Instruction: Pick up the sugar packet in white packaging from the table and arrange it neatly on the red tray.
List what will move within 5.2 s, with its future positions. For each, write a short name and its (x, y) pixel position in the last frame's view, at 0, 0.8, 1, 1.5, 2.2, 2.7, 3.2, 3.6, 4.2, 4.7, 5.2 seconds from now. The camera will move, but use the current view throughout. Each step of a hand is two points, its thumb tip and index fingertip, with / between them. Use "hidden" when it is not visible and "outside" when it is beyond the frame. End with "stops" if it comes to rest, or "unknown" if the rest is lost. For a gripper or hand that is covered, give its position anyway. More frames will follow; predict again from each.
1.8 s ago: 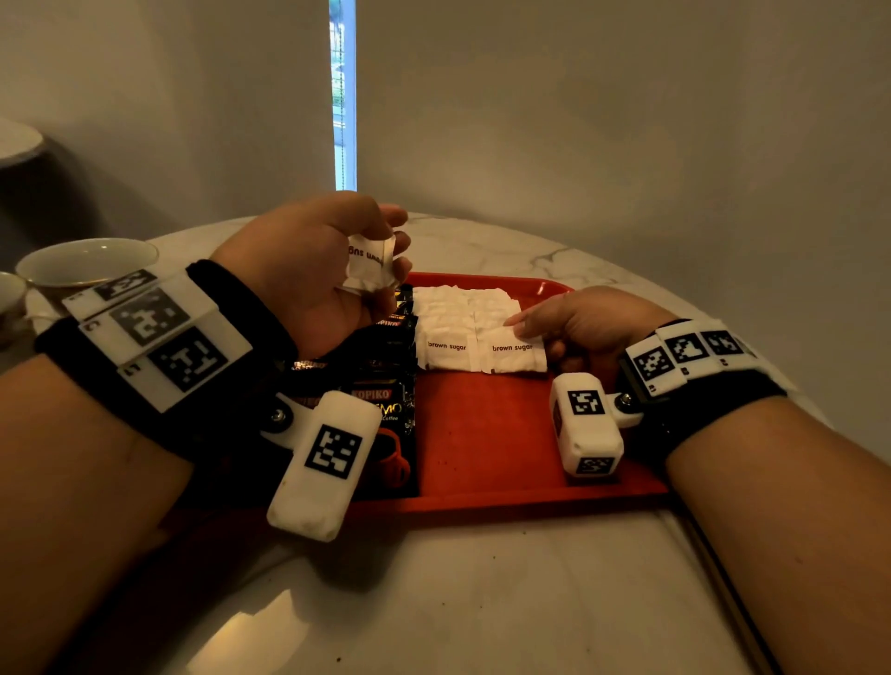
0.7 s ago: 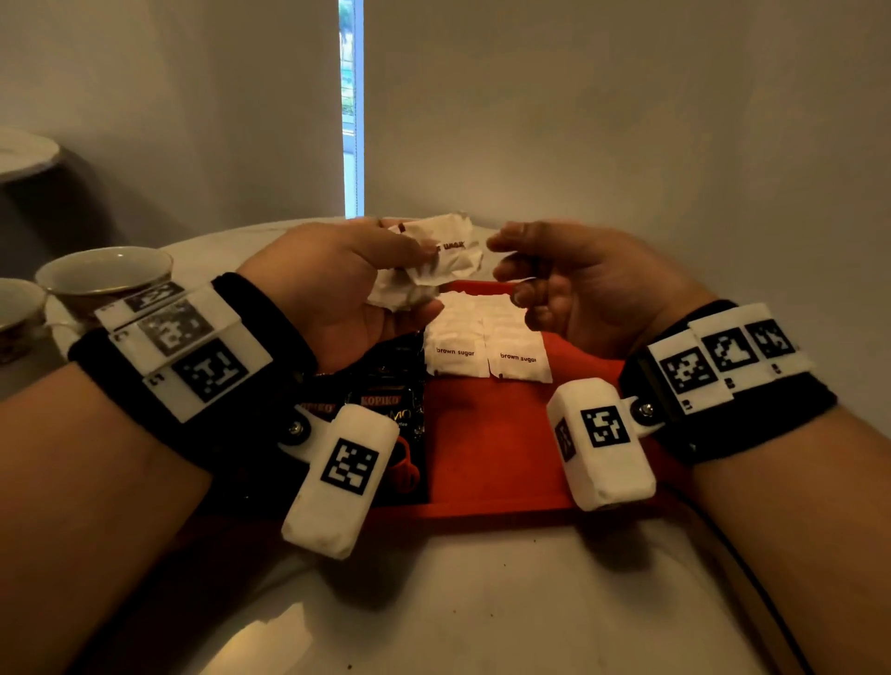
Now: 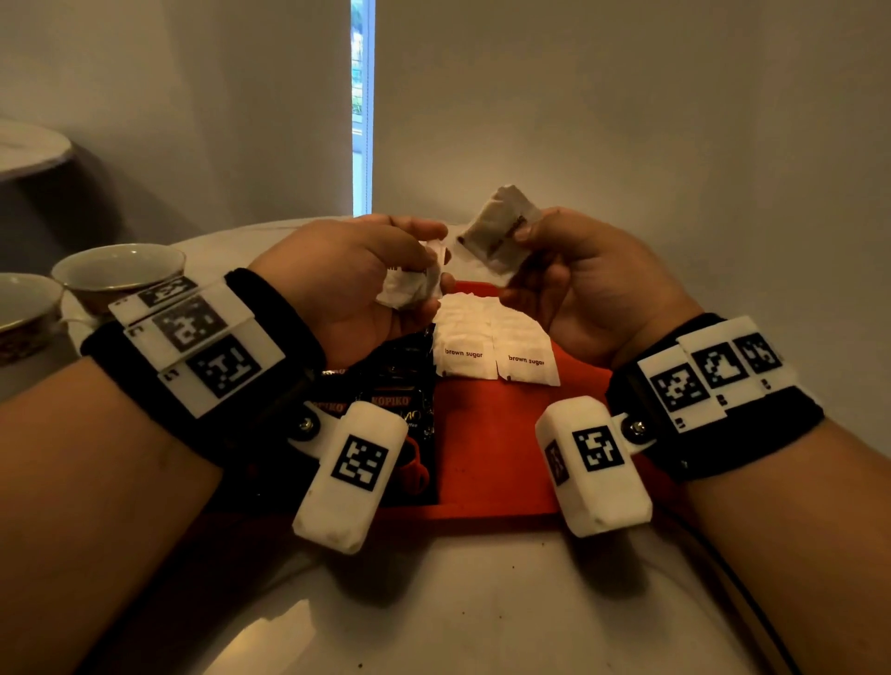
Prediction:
white sugar packet: (498, 232) (476, 256) (468, 266) (457, 258) (456, 265) (476, 291) (466, 367) stops
white sugar packet: (414, 278) (410, 284) (407, 278) (399, 269) (400, 272) (399, 268) (394, 264) (394, 265) (422, 260) (459, 243) (489, 235)
left hand: (427, 262)/(446, 231) (468, 241)/(473, 243) (454, 233)/(450, 235) (435, 217)/(439, 234) (434, 225)/(436, 241) (432, 220)/(434, 235) (426, 217)/(430, 232) (423, 219)/(431, 233) (412, 260)/(454, 231) (449, 245)/(447, 236) (415, 261)/(442, 227)
right hand: (518, 231)/(499, 224) (491, 233)/(483, 231) (479, 239)/(474, 244) (489, 236)/(486, 243) (489, 249)/(486, 240) (492, 278)/(484, 271) (490, 351)/(470, 347) (494, 343)/(476, 338) (489, 280)/(480, 276) (469, 268)/(467, 261) (503, 238)/(477, 234)

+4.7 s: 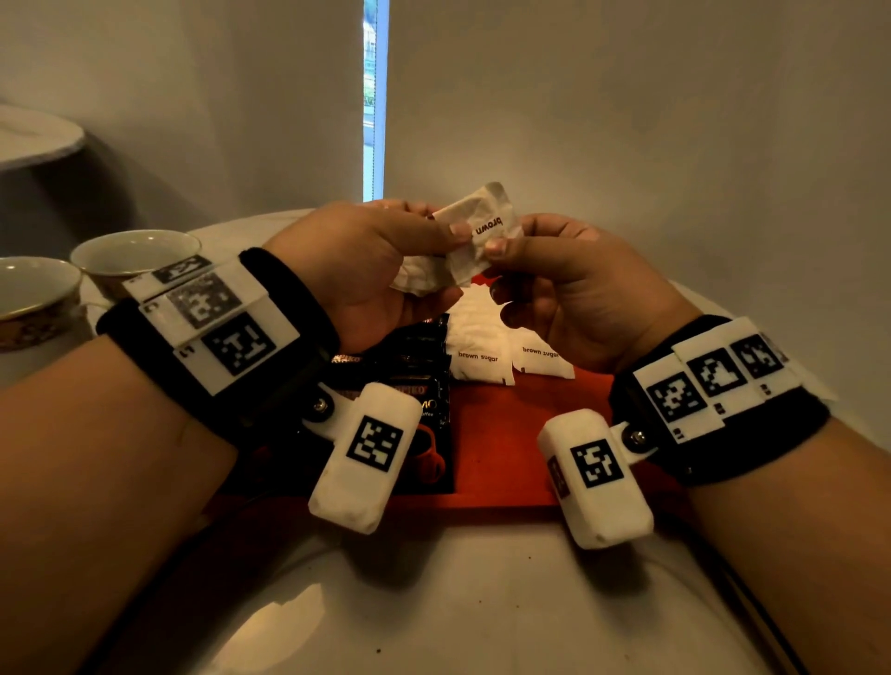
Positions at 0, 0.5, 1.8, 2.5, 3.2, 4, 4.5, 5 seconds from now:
white sugar packet: (477, 231) (508, 223) (486, 260) (498, 264) (542, 359) stops
white sugar packet: (422, 274) (426, 258) (417, 272) (426, 275) (414, 264) (417, 260) (470, 249) (474, 235)
left hand: (468, 233)/(465, 224) (433, 249)/(461, 215) (464, 222)/(459, 231) (470, 228)/(478, 235) (456, 215)/(457, 221) (436, 228)/(463, 227) (456, 251)/(478, 230) (466, 229)/(453, 218)
right hand: (489, 257)/(486, 249) (522, 227)/(495, 223) (509, 236)/(507, 239) (510, 244)/(509, 240) (551, 340)/(540, 344) (556, 344)/(551, 346) (528, 240)/(517, 251) (487, 266)/(487, 263)

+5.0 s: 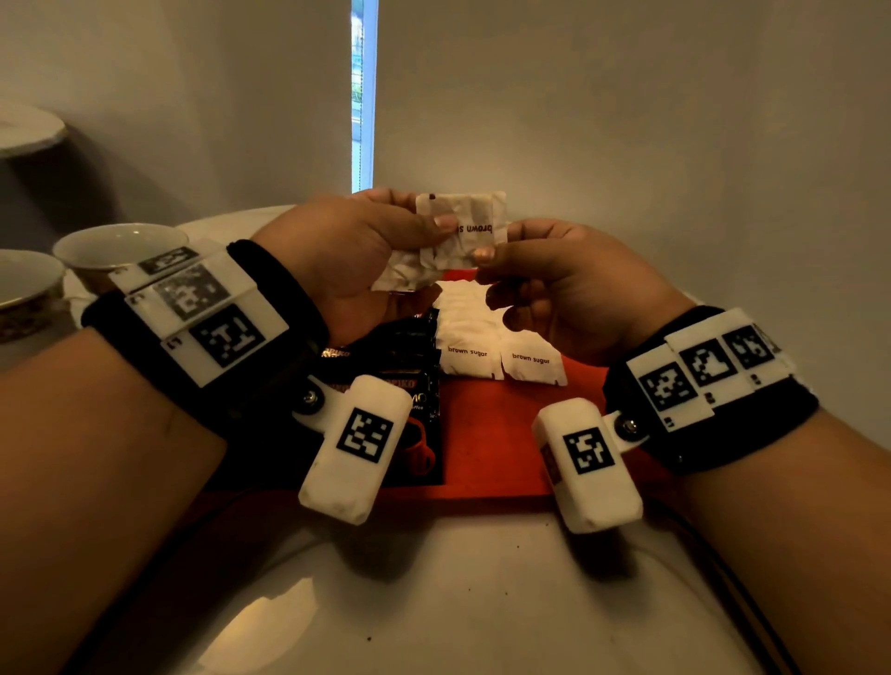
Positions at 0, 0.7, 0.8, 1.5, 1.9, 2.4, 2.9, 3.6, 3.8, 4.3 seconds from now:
white sugar packet: (464, 230) (487, 252) (485, 249) (470, 261) (462, 253) (471, 265) (474, 274) (476, 353) (474, 357) (473, 366)
left hand: (456, 224)/(443, 212) (458, 241)/(462, 226) (457, 234)/(467, 225) (455, 227)/(459, 219) (452, 216)/(447, 211) (457, 229)/(456, 221) (461, 242)/(464, 235) (445, 217)/(449, 219) (448, 218)/(450, 222) (402, 240)/(446, 221)
right hand: (476, 261)/(476, 258) (477, 242)/(477, 227) (487, 230)/(482, 228) (476, 240)/(476, 246) (500, 239)/(500, 242) (493, 247)/(491, 247) (476, 263)/(480, 258) (496, 335)/(483, 336) (493, 340)/(480, 338) (498, 318)/(478, 312)

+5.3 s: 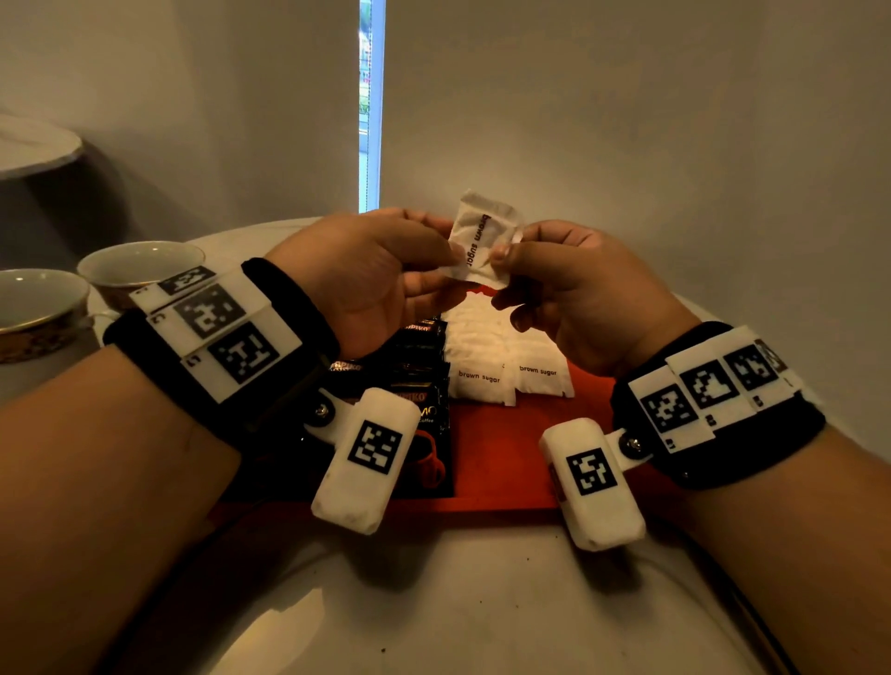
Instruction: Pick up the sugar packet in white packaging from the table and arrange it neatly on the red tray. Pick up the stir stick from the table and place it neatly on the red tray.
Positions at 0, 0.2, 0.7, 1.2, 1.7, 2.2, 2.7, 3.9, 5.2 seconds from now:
white sugar packet: (483, 241) (499, 250) (496, 274) (486, 267) (499, 293) (555, 369) (550, 383) (509, 362) (509, 362)
left hand: (457, 259)/(459, 225) (470, 259)/(468, 234) (470, 253)/(471, 241) (460, 230)/(460, 230) (477, 255)/(476, 260) (463, 247)/(464, 249) (465, 248)/(462, 249) (460, 234)/(458, 240) (489, 244)/(469, 246)
right hand: (494, 259)/(493, 262) (506, 256)/(514, 249) (489, 251)/(493, 247) (519, 243)/(515, 250) (492, 273)/(485, 262) (549, 352)/(538, 348) (553, 364)/(538, 361) (540, 275)/(535, 309) (722, 431)/(709, 433)

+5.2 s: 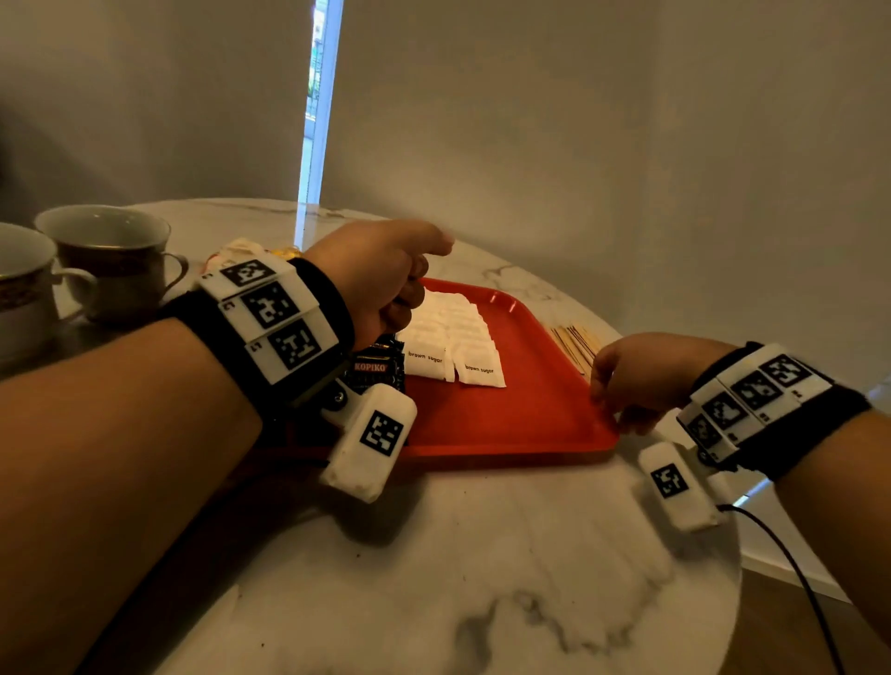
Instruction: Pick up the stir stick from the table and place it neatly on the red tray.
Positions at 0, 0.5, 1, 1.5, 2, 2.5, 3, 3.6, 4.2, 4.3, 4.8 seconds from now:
bundle of wooden stir sticks: (596, 365) (596, 365) (596, 365) (588, 339) (586, 323) (586, 315) (493, 231) (397, 223) (434, 216) (432, 218) (375, 187)
left hand: (449, 247)/(432, 247) (432, 239)/(414, 242) (428, 239)/(422, 240) (430, 242)/(421, 246) (429, 240)/(421, 243) (430, 238)/(414, 240) (468, 218)/(445, 242) (413, 207)/(417, 222) (458, 228)/(452, 219) (460, 228)/(453, 207) (407, 163)/(392, 169)
right hand: (606, 406)/(597, 407) (577, 371)/(569, 378) (559, 369)/(594, 371) (564, 358)/(591, 347) (567, 337)/(593, 341) (573, 331)/(589, 338) (479, 275)/(459, 273) (412, 265)/(386, 277) (419, 304)/(415, 310) (427, 298)/(418, 322) (424, 244)/(385, 275)

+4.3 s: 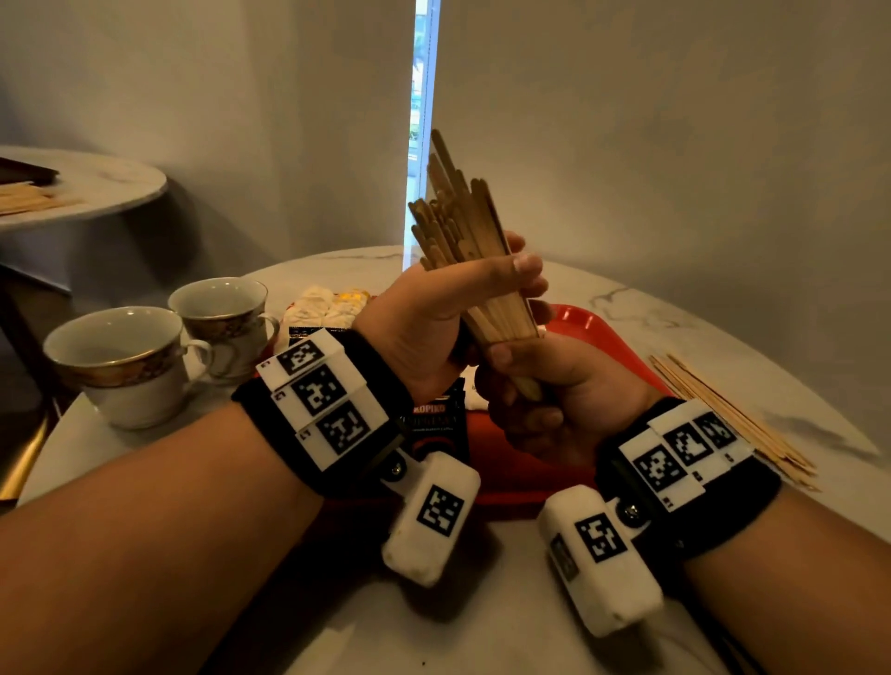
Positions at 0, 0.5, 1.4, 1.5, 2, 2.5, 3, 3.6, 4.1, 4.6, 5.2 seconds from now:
bundle of wooden stir sticks: (486, 281) (427, 250) (433, 227) (432, 229) (437, 218) (484, 302) (564, 386) (583, 449) (555, 446) (540, 396) (504, 263)
left hand: (535, 277)/(529, 251) (476, 210)/(460, 218) (514, 230)/(482, 257) (503, 228)/(480, 245) (516, 230)/(488, 254) (556, 294)/(544, 308) (599, 372)/(606, 365) (625, 420)/(614, 430) (583, 379)/(590, 386) (576, 316)/(576, 327) (564, 258)/(540, 241)
right hand: (496, 361)/(493, 383) (502, 291)/(465, 324) (509, 281)/(458, 275) (512, 276)/(465, 276) (513, 274)/(453, 273) (579, 220)/(555, 222) (534, 306)/(537, 226) (546, 283)/(521, 281) (509, 313)/(486, 296) (556, 251)/(539, 215) (499, 371)/(513, 363)

